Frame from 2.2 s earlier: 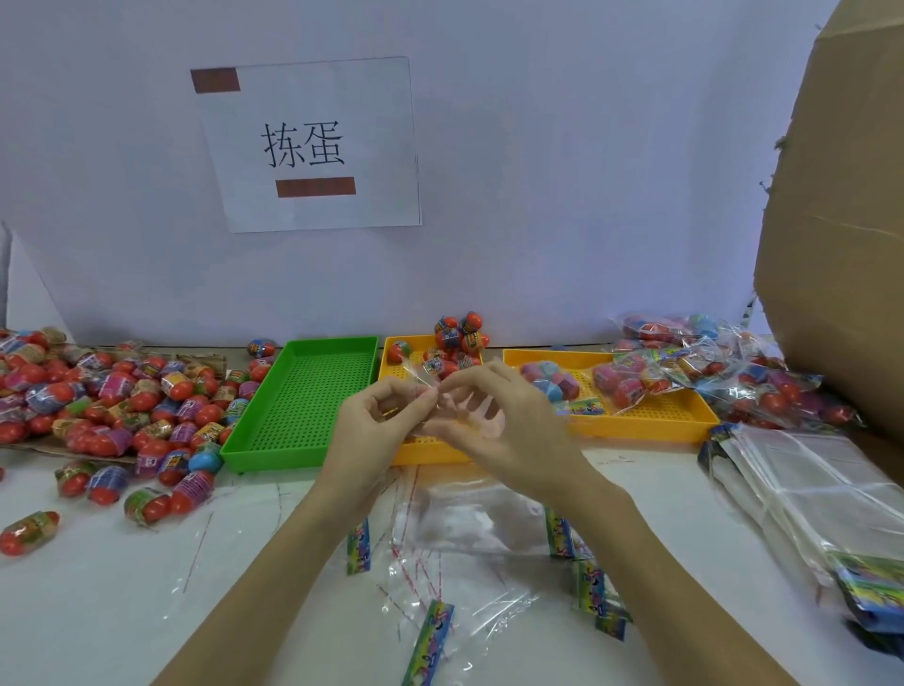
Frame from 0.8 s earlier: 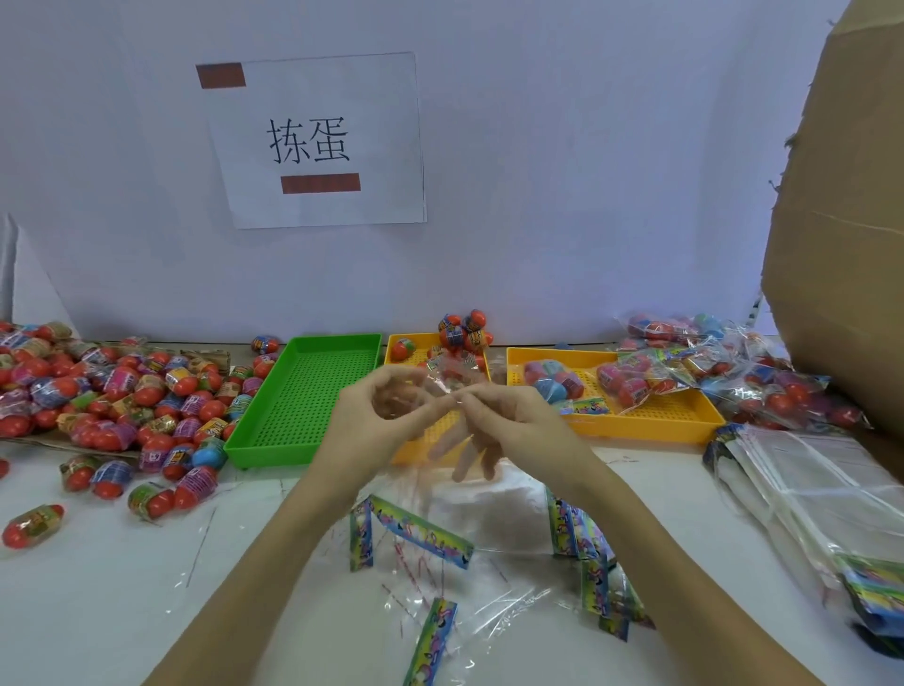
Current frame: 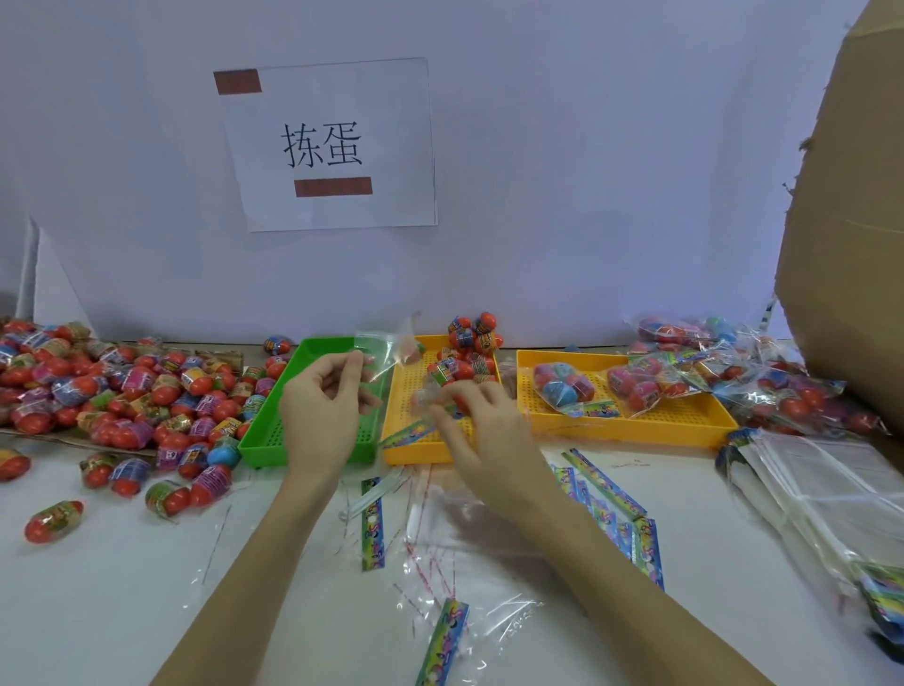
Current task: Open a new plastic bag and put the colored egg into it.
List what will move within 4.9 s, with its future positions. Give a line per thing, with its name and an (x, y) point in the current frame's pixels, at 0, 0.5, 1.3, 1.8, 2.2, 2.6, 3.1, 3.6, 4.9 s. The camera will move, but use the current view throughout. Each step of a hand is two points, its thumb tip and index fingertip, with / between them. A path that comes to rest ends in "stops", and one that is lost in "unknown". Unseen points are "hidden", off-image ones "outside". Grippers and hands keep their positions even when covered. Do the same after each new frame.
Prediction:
clear plastic bag with colorful header: (395, 389) (453, 410) (461, 427) (455, 438) (458, 462) (452, 471) (453, 446) (435, 414) (439, 429)
red egg with green wrapper: (446, 372) (505, 342) (480, 367) (479, 371) (478, 389) (462, 417) (451, 437) (424, 432) (422, 443)
red egg with orange wrapper: hidden hidden hidden hidden hidden hidden hidden (487, 404) (496, 349)
left hand: (351, 357)/(367, 362) (426, 380)/(433, 370) (436, 387)/(449, 359) (432, 387)/(441, 350) (461, 395)/(467, 370) (467, 399)/(469, 376) (455, 384)/(440, 358) (444, 411)/(442, 384) (460, 395)/(440, 389)
right hand: (433, 405)/(435, 398) (492, 354)/(508, 338) (492, 379)/(481, 343) (488, 387)/(488, 352) (486, 402)/(486, 372) (476, 409)/(474, 387) (462, 406)/(464, 407) (528, 344)/(523, 320) (492, 366)/(508, 339)

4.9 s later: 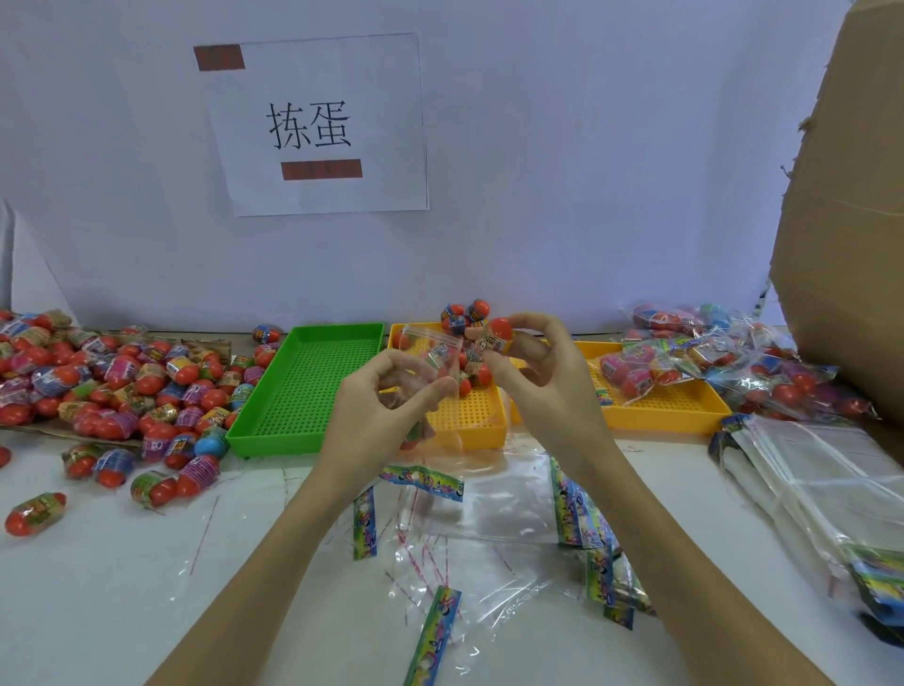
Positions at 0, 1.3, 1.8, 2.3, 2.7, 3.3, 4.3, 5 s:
clear plastic bag with colorful header: (431, 417) (434, 421) (444, 429) (443, 431) (441, 433) (440, 435) (443, 395) (382, 364)
red egg with green wrapper: (414, 431) (412, 439) (424, 444) (417, 443) (420, 444) (425, 450) hidden hidden
red egg with orange wrapper: (489, 335) (464, 361) (468, 377) (454, 400) (449, 419) (459, 443) (460, 418) (400, 376)
left hand: (452, 383)/(432, 376) (463, 400)/(445, 366) (472, 405)/(454, 368) (458, 393)/(448, 373) (456, 398)/(442, 379) (469, 409)/(454, 376) (455, 391)/(449, 362) (380, 369)/(371, 344)
right hand: (485, 352)/(501, 325) (470, 374)/(472, 342) (471, 370)/(465, 363) (456, 387)/(454, 371) (456, 388)/(452, 376) (475, 375)/(471, 324) (456, 385)/(450, 390) (440, 406)/(437, 399)

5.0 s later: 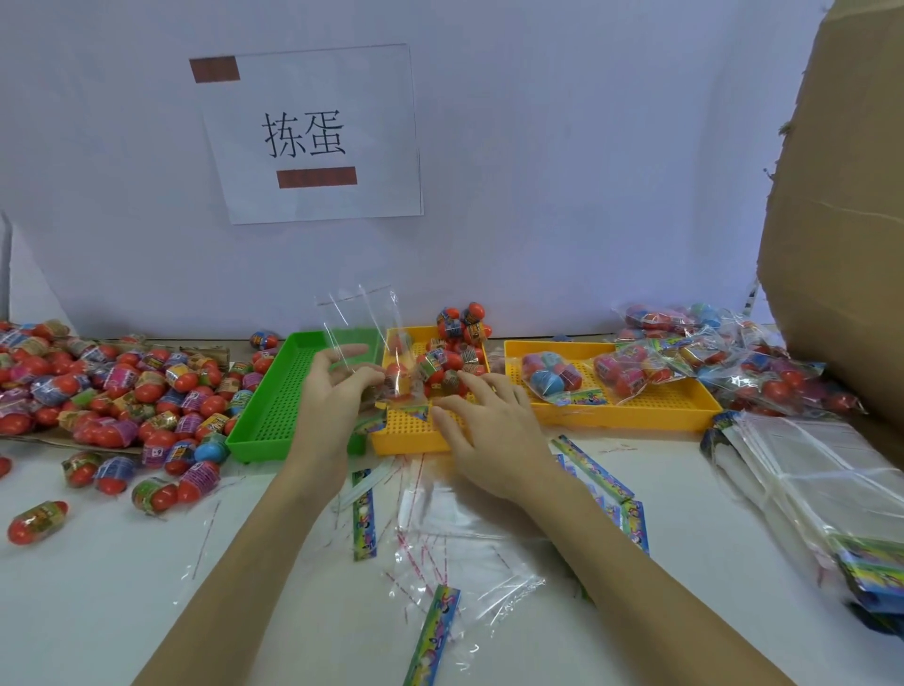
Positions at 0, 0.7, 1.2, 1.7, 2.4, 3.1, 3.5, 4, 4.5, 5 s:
clear plastic bag with colorful header: (379, 368) (390, 387) (422, 406) (436, 433) (438, 434) (370, 409) (367, 404) (389, 413) (420, 430) (428, 435)
red egg with green wrapper: hidden hidden hidden hidden hidden (360, 429) (354, 426) (378, 436) (407, 452) (413, 453)
red egg with orange wrapper: (397, 379) (406, 415) (429, 438) (446, 454) (440, 455) (385, 428) (379, 428) (405, 439) (434, 458) (434, 463)
red egg with barcode wrapper: (455, 382) (459, 381) (511, 348) (461, 352) (428, 391) (384, 395) (363, 397) (388, 417) (407, 423) (428, 429)
red egg with green barcode wrapper: hidden hidden hidden hidden hidden hidden (439, 389) (444, 381) (445, 363) (442, 392)
left hand: (377, 372)/(368, 348) (391, 360)/(384, 367) (420, 375)/(413, 377) (458, 410)/(445, 394) (456, 398)/(446, 381) (368, 359)/(358, 384) (360, 357)/(357, 376) (390, 363)/(388, 378) (448, 389)/(429, 382) (425, 372)/(434, 378)
right hand: (436, 408)/(433, 401) (443, 398)/(441, 399) (497, 342)/(516, 333) (465, 359)/(464, 332) (446, 378)/(450, 371) (401, 415)/(398, 412) (404, 410)/(410, 416) (435, 385)/(427, 364) (451, 371)/(447, 347) (446, 396)/(440, 376)

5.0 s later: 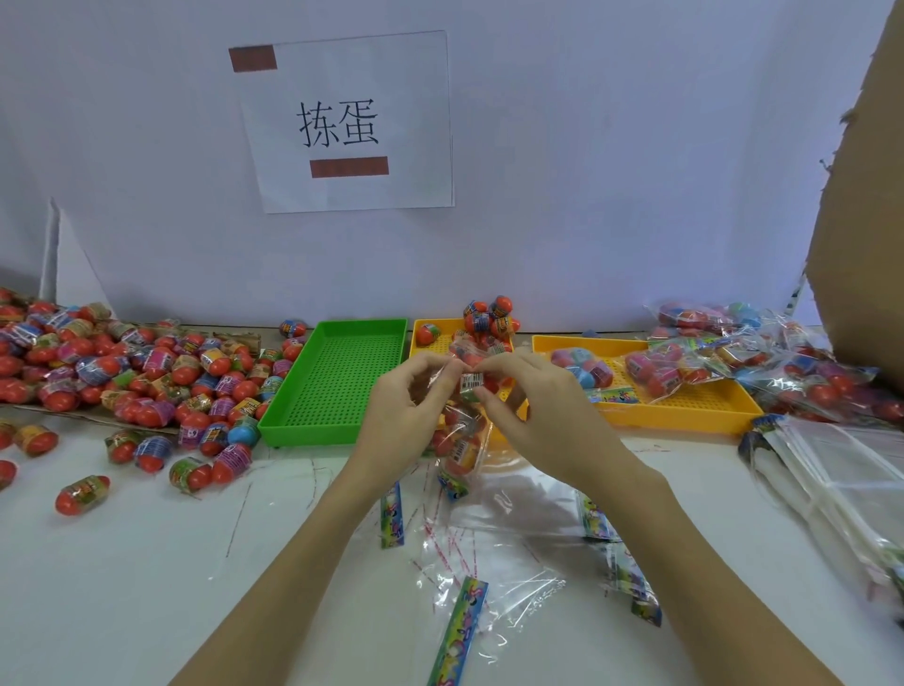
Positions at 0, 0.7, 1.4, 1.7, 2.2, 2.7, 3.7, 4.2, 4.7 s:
clear plastic bag with colorful header: (458, 427) (451, 440) (444, 440) (445, 442) (453, 446) (465, 456) stops
red egg with green wrapper: (442, 444) (430, 456) (427, 457) (431, 454) (438, 464) (448, 471) stops
red egg with orange wrapper: (463, 455) (463, 469) (457, 472) (462, 470) (474, 472) (483, 484) stops
red egg with barcode wrapper: (458, 421) (458, 442) (462, 441) (463, 441) (466, 440) (479, 448) (483, 455) stops
red egg with green barcode wrapper: (473, 385) (444, 413) (439, 419) (437, 418) (443, 418) (458, 427) (464, 436) stops
left hand: (457, 364)/(465, 370) (454, 371)/(466, 375) (444, 369)/(456, 374) (447, 372)/(456, 376) (443, 367)/(440, 364) (465, 370)/(471, 376) (475, 385)/(482, 374) stops
right hand: (477, 389)/(471, 369) (465, 395)/(449, 382) (434, 446)/(452, 390) (447, 430)/(436, 388) (491, 377)/(482, 372) (472, 381)/(478, 370) (484, 376)/(486, 363) (490, 371)/(492, 349) (490, 375)/(489, 365)

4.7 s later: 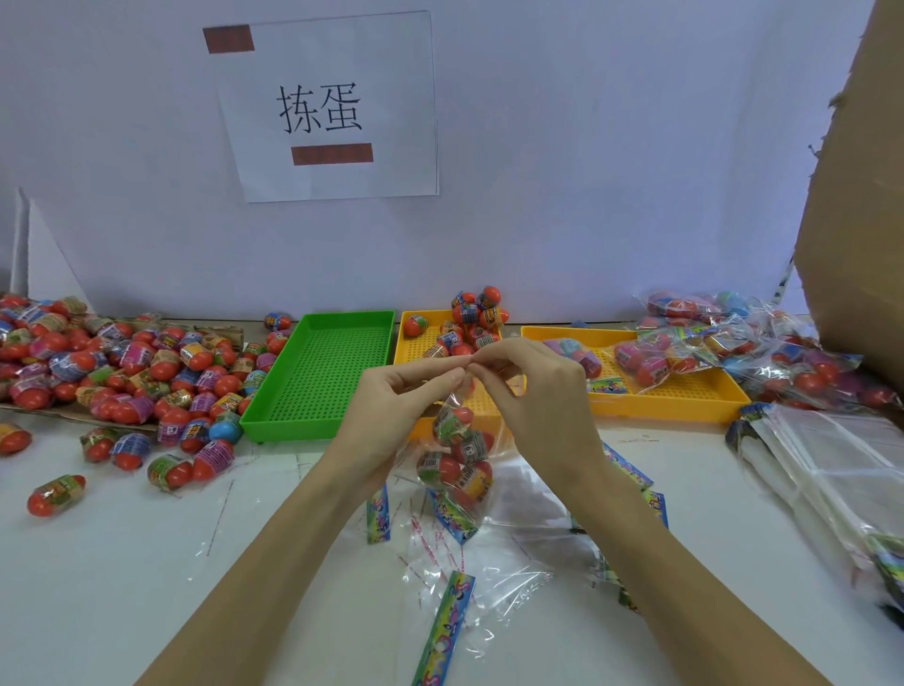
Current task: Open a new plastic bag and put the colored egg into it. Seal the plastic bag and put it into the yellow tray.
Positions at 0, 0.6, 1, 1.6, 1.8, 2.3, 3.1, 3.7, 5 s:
clear plastic bag with colorful header: (455, 453) (469, 455) (452, 462) (441, 408) (432, 408) (438, 409) (474, 401) (470, 409) (468, 402)
red egg with green wrapper: (436, 467) (452, 465) (435, 473) (427, 434) (422, 434) (430, 436) (469, 433) (457, 429) (451, 421)
red egg with orange wrapper: (475, 481) (486, 481) (469, 489) (462, 433) (450, 440) (455, 441) (500, 430) (492, 426) (488, 419)
red egg with barcode wrapper: (472, 446) (486, 447) (469, 453) (446, 407) (438, 408) (446, 406) (484, 401) (475, 400) (475, 395)
red egg with green barcode wrapper: (452, 424) (468, 423) (453, 430) (417, 396) (409, 395) (416, 396) (456, 394) (447, 390) (448, 383)
left hand: (462, 376)/(468, 359) (477, 381)/(485, 360) (466, 384)/(468, 377) (397, 355)/(403, 349) (390, 355)/(397, 349) (398, 353)/(404, 346) (439, 377)/(437, 364) (423, 368)/(426, 364) (436, 371)/(432, 351)
right hand: (477, 366)/(476, 357) (487, 365)/(491, 362) (484, 377)/(489, 372) (603, 316)/(607, 315) (526, 355)/(532, 362) (511, 381)/(480, 388) (504, 360)/(498, 361) (509, 365)/(500, 357) (503, 371)/(502, 363)

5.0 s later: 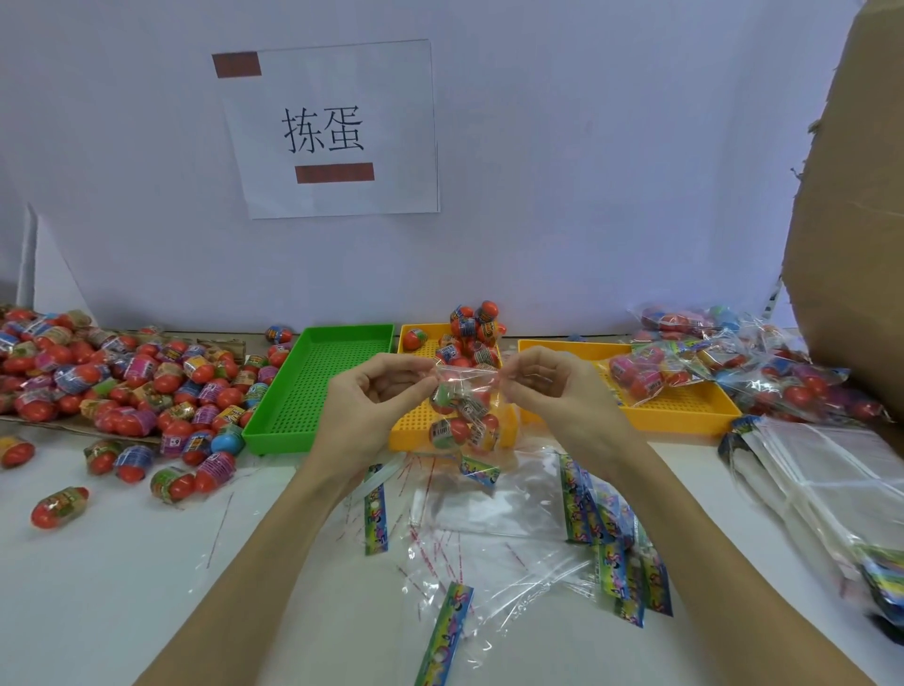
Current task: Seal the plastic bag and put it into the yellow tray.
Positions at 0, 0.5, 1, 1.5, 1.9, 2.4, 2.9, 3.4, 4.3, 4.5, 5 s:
clear plastic bag with colorful header: (466, 414) (471, 415) (468, 416) (445, 367) (475, 387) (476, 396) (446, 369) (464, 349) (468, 381) (570, 317) (626, 352)
left hand: (435, 384)/(431, 364) (435, 375)/(438, 358) (440, 371)/(443, 369) (458, 382)/(439, 356) (444, 356)/(427, 338) (434, 362)/(435, 374) (392, 344)/(403, 347) (438, 370)/(429, 322) (422, 366)/(440, 362) (463, 395)/(463, 382) (512, 488)/(525, 477)
right hand: (500, 384)/(499, 377) (496, 373)/(494, 347) (483, 382)/(480, 369) (521, 337)/(480, 392) (500, 367)/(485, 390) (524, 340)/(539, 408) (484, 379)/(479, 370) (505, 360)/(501, 357) (510, 362)/(507, 395) (592, 332)/(573, 347) (563, 357)/(551, 351)

